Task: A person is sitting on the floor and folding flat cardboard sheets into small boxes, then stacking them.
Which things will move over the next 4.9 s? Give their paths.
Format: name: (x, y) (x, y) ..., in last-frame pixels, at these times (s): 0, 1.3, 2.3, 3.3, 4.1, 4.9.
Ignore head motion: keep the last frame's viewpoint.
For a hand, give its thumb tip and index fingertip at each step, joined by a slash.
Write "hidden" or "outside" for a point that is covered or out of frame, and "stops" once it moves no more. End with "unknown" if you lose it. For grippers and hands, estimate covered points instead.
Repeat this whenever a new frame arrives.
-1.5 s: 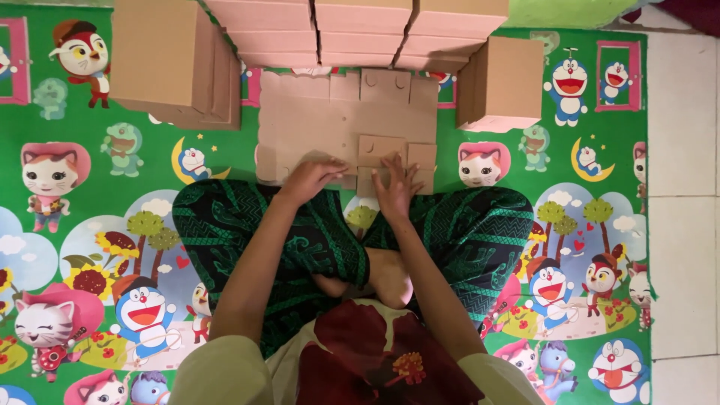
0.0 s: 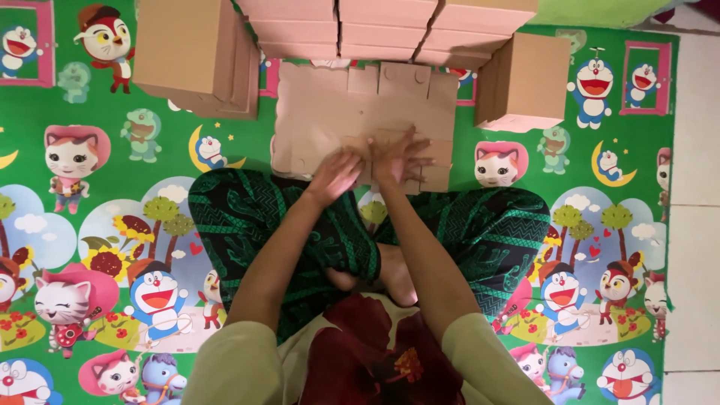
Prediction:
left hand: (359, 169)/(366, 162) (355, 186)/(363, 145) (350, 201)/(356, 163) (352, 204)/(353, 162) (316, 181)/(325, 144) (318, 178)/(318, 144)
right hand: (372, 139)/(416, 126) (367, 135)/(416, 122) (358, 168)/(363, 146) (383, 180)/(404, 156) (364, 183)/(372, 157) (348, 180)/(344, 168)

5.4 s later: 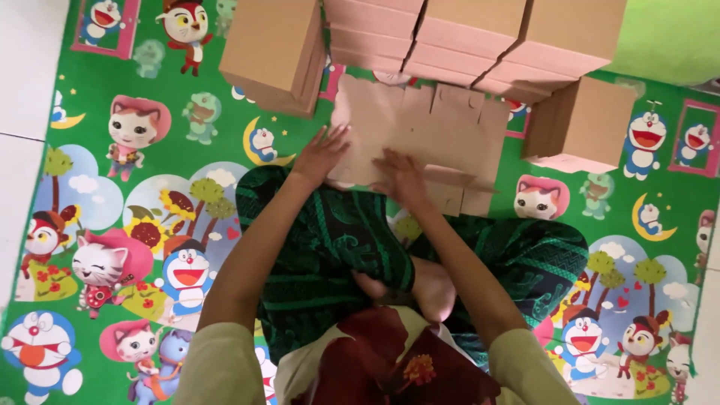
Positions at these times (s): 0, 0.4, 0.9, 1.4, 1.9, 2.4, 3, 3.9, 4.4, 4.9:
left hand: (335, 163)/(350, 145) (323, 174)/(332, 160) (322, 158)/(325, 157) (327, 154)/(330, 154) (331, 158)/(334, 158) (330, 155)/(337, 162) (329, 160)/(339, 144) (348, 175)/(352, 155) (346, 191)/(353, 161) (337, 182)/(336, 149)
right hand: (372, 187)/(373, 160) (374, 193)/(370, 159) (376, 192)/(369, 159) (371, 188)/(374, 153) (373, 190)/(372, 147) (377, 188)/(375, 146) (369, 189)/(370, 148) (361, 183)/(357, 166) (357, 186)/(354, 168) (403, 172)/(403, 150)

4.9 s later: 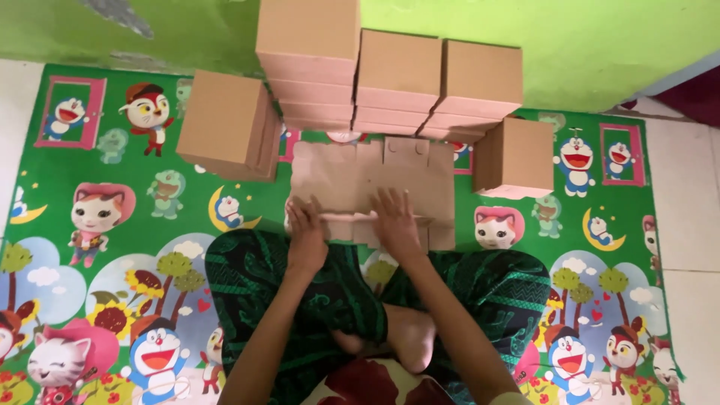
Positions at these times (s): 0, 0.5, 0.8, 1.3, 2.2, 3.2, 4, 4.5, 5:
brown die-cut cardboard box blank: (372, 191) (373, 186) (370, 194) (368, 210) (372, 210) (372, 204) (371, 204) (372, 208) (374, 201)
left hand: (315, 234)/(309, 204) (387, 178)/(395, 157) (396, 179)/(401, 148) (398, 222)/(390, 202) (372, 203)/(383, 194) (360, 214)/(364, 182) (345, 207)/(335, 175) (332, 218)/(335, 181) (334, 209)/(308, 155)
right hand: (375, 216)/(371, 197) (431, 189)/(433, 160) (438, 203)/(438, 158) (405, 222)/(422, 189) (401, 214)/(391, 181) (401, 215)/(394, 173) (369, 216)/(370, 172) (336, 193)/(346, 176) (330, 203)/(331, 167)

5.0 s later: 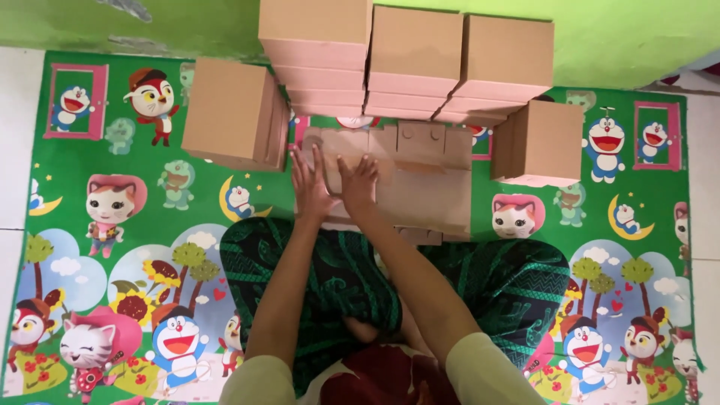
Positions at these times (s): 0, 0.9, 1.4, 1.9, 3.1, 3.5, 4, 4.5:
brown die-cut cardboard box blank: (385, 191) (388, 194) (390, 195) (390, 191) (381, 189) (374, 188) (399, 195) (387, 211)
left hand: (344, 201)/(315, 146) (344, 209)/(322, 170) (343, 210)/(323, 171) (334, 214)/(323, 166) (370, 222)/(383, 207) (460, 242)/(472, 235) (422, 219)/(422, 210) (419, 242)/(424, 230)
right hand: (340, 192)/(340, 155) (345, 173)/(315, 154) (328, 170)/(303, 151) (320, 168)/(336, 162) (458, 236)/(455, 234) (424, 230)/(418, 230) (454, 233)/(455, 239) (422, 239)/(425, 237)

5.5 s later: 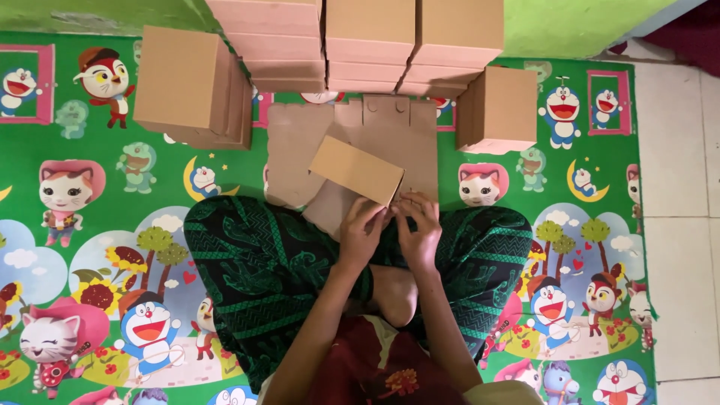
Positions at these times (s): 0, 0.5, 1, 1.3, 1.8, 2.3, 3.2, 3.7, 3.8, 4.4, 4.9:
brown die-cut cardboard box blank: (351, 188) (351, 186) (363, 182) (379, 163) (393, 150) (334, 168) (334, 174) (359, 143) (365, 145) (367, 146) (354, 145)
left hand: (385, 210)/(390, 200) (382, 213)/(384, 196) (390, 212)/(388, 203) (426, 188)/(424, 185) (406, 201)/(408, 214) (341, 225)/(348, 222) (345, 237)/(340, 239) (332, 203)/(337, 199) (335, 201)/(338, 197) (412, 210)/(396, 209) (383, 202)/(378, 217)
right hand: (391, 208)/(394, 205) (390, 210)/(394, 206) (387, 207)/(392, 206) (410, 202)/(414, 201) (439, 209)/(441, 205) (407, 192)/(411, 177) (332, 136)/(331, 134) (386, 118)/(395, 105) (398, 121)/(405, 113) (398, 194)/(413, 189) (412, 187)/(417, 187)

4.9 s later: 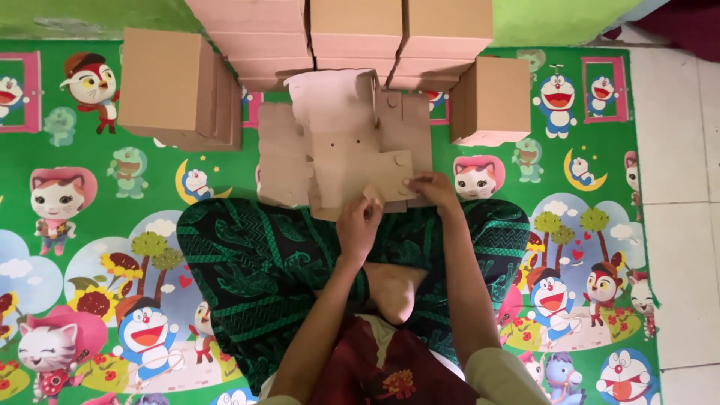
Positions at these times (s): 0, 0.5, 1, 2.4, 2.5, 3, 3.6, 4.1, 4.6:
brown die-cut cardboard box blank: (347, 144) (340, 145) (340, 145) (343, 145) (343, 146) (342, 147) (352, 160) (346, 155) (341, 160)
left hand: (376, 201)/(372, 217) (383, 194)/(374, 189) (385, 195)/(377, 191) (315, 201)/(314, 209) (313, 205)/(315, 212) (388, 145)/(374, 150) (383, 167)/(383, 158) (377, 174)/(380, 168) (378, 170)/(371, 159)
right hand: (408, 184)/(412, 184) (389, 200)/(391, 197) (389, 200)/(388, 198) (381, 191)/(380, 200) (381, 191)/(382, 200) (386, 167)/(388, 166) (389, 168)/(399, 166) (387, 165)/(388, 166) (391, 167)/(388, 170)

